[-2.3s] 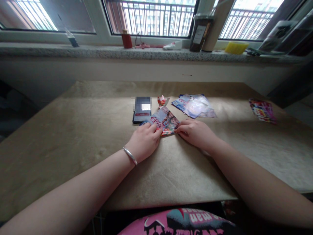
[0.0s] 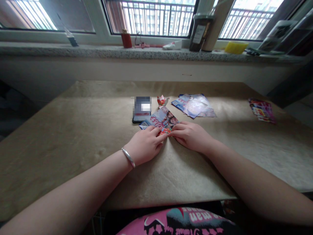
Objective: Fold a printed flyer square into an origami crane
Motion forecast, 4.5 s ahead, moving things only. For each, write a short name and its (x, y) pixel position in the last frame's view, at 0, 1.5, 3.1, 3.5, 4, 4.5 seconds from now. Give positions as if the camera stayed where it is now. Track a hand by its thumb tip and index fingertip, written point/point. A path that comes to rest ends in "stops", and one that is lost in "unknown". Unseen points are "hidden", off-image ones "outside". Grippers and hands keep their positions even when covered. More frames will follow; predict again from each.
right hand: (175, 136)/(169, 136) (179, 134)/(176, 137) (194, 130)/(190, 134) (191, 128)/(189, 130) (179, 134)/(178, 136) (172, 137)/(168, 137)

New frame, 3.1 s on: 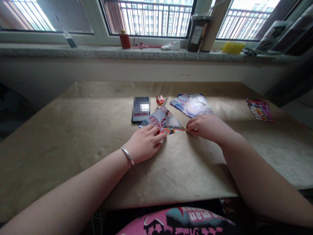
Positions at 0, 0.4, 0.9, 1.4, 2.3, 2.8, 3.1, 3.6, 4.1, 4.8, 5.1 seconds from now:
left hand: (162, 143)/(166, 136) (162, 142)/(166, 136) (163, 142)/(167, 135) (163, 141)/(168, 134) (160, 138)/(163, 136) (155, 139)/(156, 139) (154, 136)/(158, 138) (156, 136)/(160, 137) (152, 138)/(157, 139) stops
right hand: (192, 129)/(189, 133) (190, 127)/(188, 129) (177, 133)/(177, 135) (171, 136)/(167, 136) (172, 136)/(169, 137) (172, 136)/(170, 138) (174, 135)/(171, 137) (171, 136)/(166, 136) (176, 136)/(168, 136) (172, 139)/(163, 136) (173, 138)/(163, 137)

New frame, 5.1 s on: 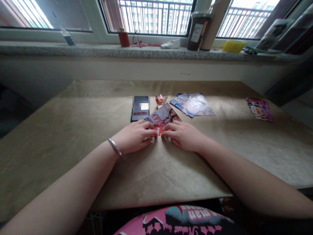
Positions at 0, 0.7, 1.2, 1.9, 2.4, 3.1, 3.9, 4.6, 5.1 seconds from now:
folded printed flyer square: (162, 119) (164, 121) (164, 121) (165, 121) (172, 127) (176, 133) (169, 119) (166, 120) (165, 121)
left hand: (152, 139)/(156, 137) (151, 139)/(153, 139) (152, 138)/(152, 138) (155, 137)/(160, 131) (159, 140)/(166, 138) (157, 139)/(164, 136) (158, 140)/(166, 132) (158, 135)/(162, 130) (157, 135)/(161, 133)
right hand: (171, 138)/(162, 136) (180, 132)/(175, 136) (188, 129)/(184, 134) (192, 123)/(189, 128) (182, 123)/(177, 118) (182, 124)/(179, 118) (181, 122)/(176, 119) (175, 133)/(171, 129) (178, 131)/(172, 131)

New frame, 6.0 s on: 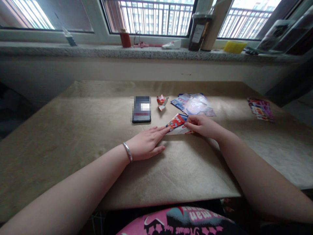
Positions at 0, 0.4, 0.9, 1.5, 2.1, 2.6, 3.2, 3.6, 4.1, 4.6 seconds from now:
left hand: (164, 148)/(170, 130) (165, 150)/(172, 133) (166, 151)/(171, 133) (167, 152)/(173, 136) (164, 150)/(172, 137) (164, 148)/(170, 138) (165, 145)/(169, 139) (164, 142)/(165, 142) (161, 140)/(162, 143) (162, 141)/(166, 140)
right hand: (184, 125)/(191, 129) (184, 125)/(189, 128) (184, 124)/(187, 125) (186, 123)/(188, 123) (174, 133)/(176, 133) stops

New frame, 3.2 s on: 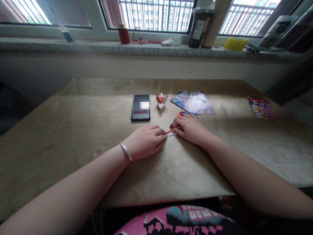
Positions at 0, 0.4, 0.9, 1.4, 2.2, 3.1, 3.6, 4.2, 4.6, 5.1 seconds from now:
folded printed flyer square: (176, 123) (175, 125) (175, 125) (174, 125) (181, 118) stops
left hand: (164, 144)/(168, 138) (164, 141)/(165, 141) (160, 139)/(162, 142) (161, 140)/(166, 139) (161, 140)/(166, 138) (162, 139)/(166, 140) (157, 139)/(161, 142) (160, 140)/(166, 138) (158, 137)/(164, 137) (158, 138)/(161, 137)
right hand: (172, 130)/(176, 129) (172, 130)/(176, 130) (173, 130)/(176, 130) (172, 130)/(175, 130) (169, 133)/(173, 132) (169, 133)/(172, 132) (170, 133)/(173, 132) (170, 135)/(168, 135) (166, 135)/(163, 137) (166, 136)/(164, 137)

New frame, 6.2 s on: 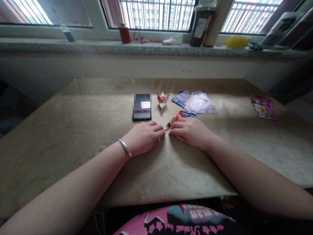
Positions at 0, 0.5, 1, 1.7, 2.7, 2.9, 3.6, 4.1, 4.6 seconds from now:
folded printed flyer square: (176, 120) (175, 122) (175, 121) (173, 121) (170, 121) stops

